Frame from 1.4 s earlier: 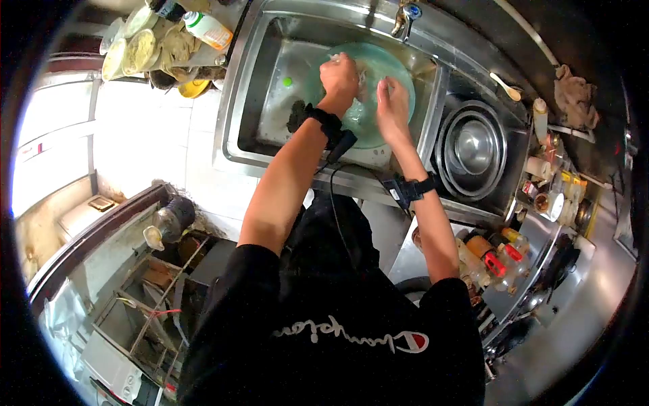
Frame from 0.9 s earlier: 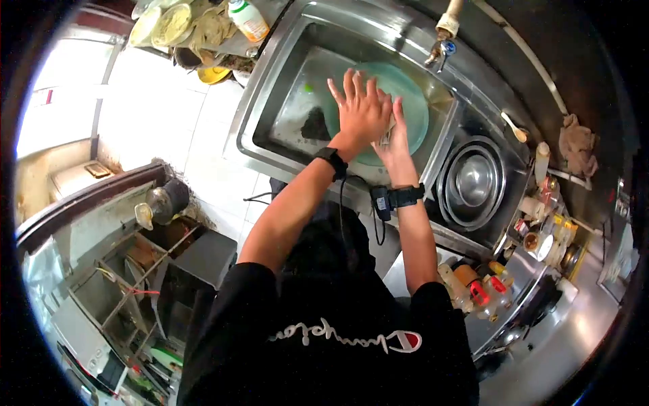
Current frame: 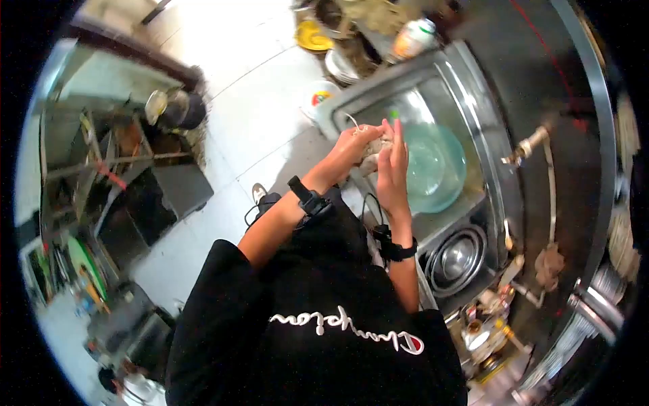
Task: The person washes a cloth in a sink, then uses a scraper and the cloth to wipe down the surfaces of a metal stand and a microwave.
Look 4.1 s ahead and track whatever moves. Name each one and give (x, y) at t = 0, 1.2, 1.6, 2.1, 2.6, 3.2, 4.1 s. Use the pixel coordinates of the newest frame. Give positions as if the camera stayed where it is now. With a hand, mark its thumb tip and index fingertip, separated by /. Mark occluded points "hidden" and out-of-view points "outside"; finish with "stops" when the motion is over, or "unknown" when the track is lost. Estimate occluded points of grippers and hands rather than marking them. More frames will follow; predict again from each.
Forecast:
off-white cleaning cloth: (371, 150) (139, 229) (109, 251) (112, 242) (118, 241) (114, 254) (136, 301)
left hand: (378, 130)/(384, 135) (113, 243)/(120, 229) (87, 260)/(95, 245) (93, 249)/(96, 242) (98, 265)/(90, 256) (98, 298)/(100, 289) (99, 291)/(100, 291)
right hand: (387, 149)/(398, 121) (187, 208)/(190, 201) (147, 239)/(146, 230) (113, 244)/(111, 234) (113, 241)/(113, 236) (110, 259)/(112, 250) (137, 307)/(140, 299)

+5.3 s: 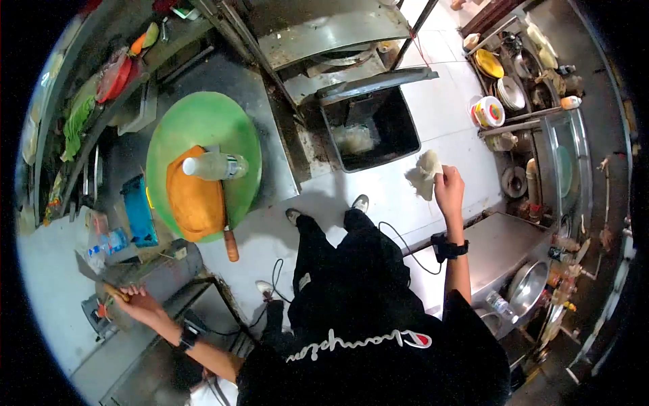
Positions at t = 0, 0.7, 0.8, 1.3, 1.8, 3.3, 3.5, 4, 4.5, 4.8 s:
off-white cleaning cloth: (425, 174) (400, 44) (392, 16) (347, 9) stops
metal scraper with wooden handle: (101, 283) (309, 130) (318, 111) (331, 68) (338, 49) (306, 52) (323, 49) (315, 55) (309, 44) (302, 36)
left hand: (112, 292)/(122, 287) (300, 199)/(312, 206) (311, 178)/(320, 186) (360, 91)/(364, 98) (353, 62)/(344, 61) (328, 64)/(309, 51) (335, 66)/(321, 51) (314, 62)/(312, 50) (306, 50)/(303, 40) (300, 44)/(297, 35)
right hand: (439, 173)/(438, 171) (423, 36)/(414, 34) (408, 4)/outside (345, 73)/(346, 73) (350, 51)/(355, 56) (319, 53)/(328, 53) (341, 60)/(329, 45) (326, 66)/(317, 48) (314, 48)/(309, 41) (305, 41)/(306, 35)

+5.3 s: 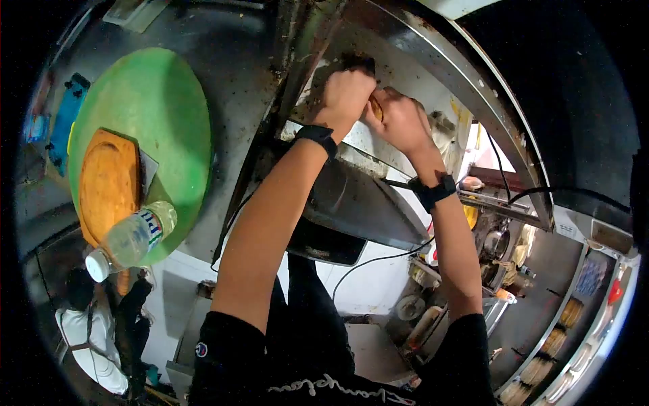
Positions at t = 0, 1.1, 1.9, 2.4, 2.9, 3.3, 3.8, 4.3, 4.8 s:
metal scraper with wooden handle: (365, 81) (375, 69) (376, 62) (399, 102) (418, 78) (420, 52) (399, 25) (351, 50) (345, 69)
left hand: (361, 89)/(361, 88) (373, 51)/(369, 48) (378, 131)/(373, 115) (361, 196)/(354, 182) (358, 189)/(359, 179) (338, 183)/(339, 171) (336, 185)/(336, 173) (339, 173)/(339, 155) (342, 181)/(344, 164)
right hand: (367, 108)/(375, 99) (369, 70)/(376, 67) (379, 85)/(382, 64) (432, 130)/(425, 128) (442, 94)/(438, 79) (444, 57)/(446, 54) (415, 11)/(417, 12) (363, 5)/(359, 10) (360, 21)/(359, 24)

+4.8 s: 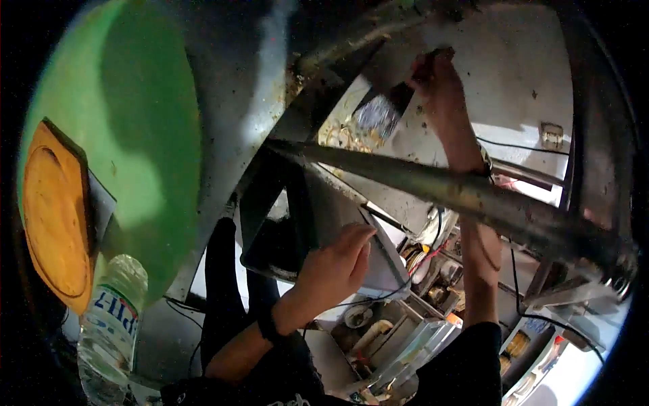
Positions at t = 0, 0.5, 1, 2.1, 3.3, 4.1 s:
metal scraper with wooden handle: (390, 105) (381, 108) (377, 139) (432, 155) (449, 121) (432, 190)
left hand: (364, 253)/(368, 233) (372, 263)/(382, 244) (302, 268)/(310, 258) (330, 278)/(339, 272) (330, 301)/(336, 295) (325, 305)/(332, 299)
right hand: (434, 57)/(429, 58) (448, 73)/(434, 74) (427, 79)/(417, 78) (467, 168)/(465, 156) (465, 138)/(469, 133) (441, 234)/(441, 222)

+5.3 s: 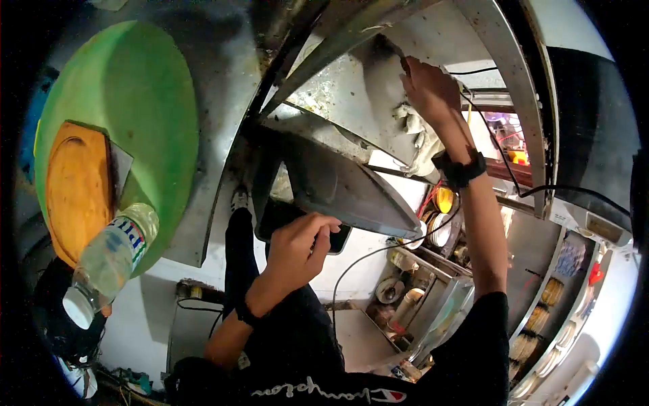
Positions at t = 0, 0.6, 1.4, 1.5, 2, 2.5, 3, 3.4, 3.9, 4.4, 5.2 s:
off-white cleaning cloth: (420, 137) (420, 137) (420, 137) (420, 137) (420, 137) (420, 137) (420, 137) (420, 137) (422, 130) (399, 158) (400, 207)
metal scraper with wooden handle: (393, 52) (380, 81) (356, 133) (351, 132) (343, 110) (351, 76) (367, 55) (441, 184) (437, 208) (448, 125) (435, 193)
left hand: (325, 228)/(333, 224) (320, 237)/(329, 231) (314, 236)/(322, 224) (320, 228)/(327, 209) (354, 191)/(360, 154) (330, 212)/(335, 188) (307, 222)/(316, 211) (338, 209)/(347, 200) (425, 131)/(434, 118) (414, 144)/(409, 138) (418, 187)/(416, 181)
right hand: (402, 77)/(409, 71) (411, 122)/(415, 116) (409, 184)/(395, 149) (400, 184)/(389, 151) (396, 161)/(388, 132) (382, 118)/(380, 101) (386, 101)/(386, 89) (455, 229)/(459, 216) (451, 237)/(439, 235) (450, 141)/(440, 147) (421, 208)/(412, 213)

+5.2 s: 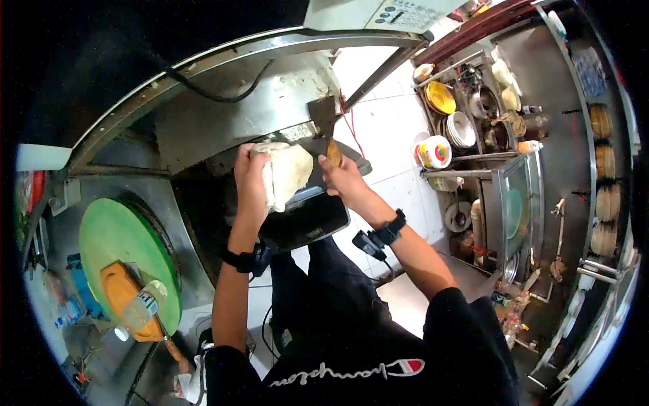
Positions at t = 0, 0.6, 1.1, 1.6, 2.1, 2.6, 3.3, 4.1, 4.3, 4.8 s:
off-white cleaning cloth: (284, 173) (295, 190) (280, 202) (267, 219) (244, 224) (183, 142) (232, 120) (352, 166) (319, 196) (290, 228)
metal scraper with wooden handle: (328, 127) (342, 80) (344, 83) (294, 106) (282, 90) (334, 135) (391, 188) (460, 161) (541, 80) hidden
left hand: (264, 153)/(266, 147) (284, 171)/(289, 150) (264, 184)/(271, 164) (243, 203)/(250, 185) (210, 215)/(212, 201) (198, 144)/(178, 133) (256, 135)/(255, 115) (334, 148)/(345, 145) (296, 187)/(315, 176) (263, 227)/(281, 207)
right hand: (323, 151)/(322, 161) (335, 88)/(324, 99) (336, 90)/(321, 105) (301, 119)/(298, 137) (288, 112)/(283, 124) (356, 167)/(348, 183) (403, 220)/(395, 232) (466, 213)/(453, 218) (536, 158)/(528, 148) unknown

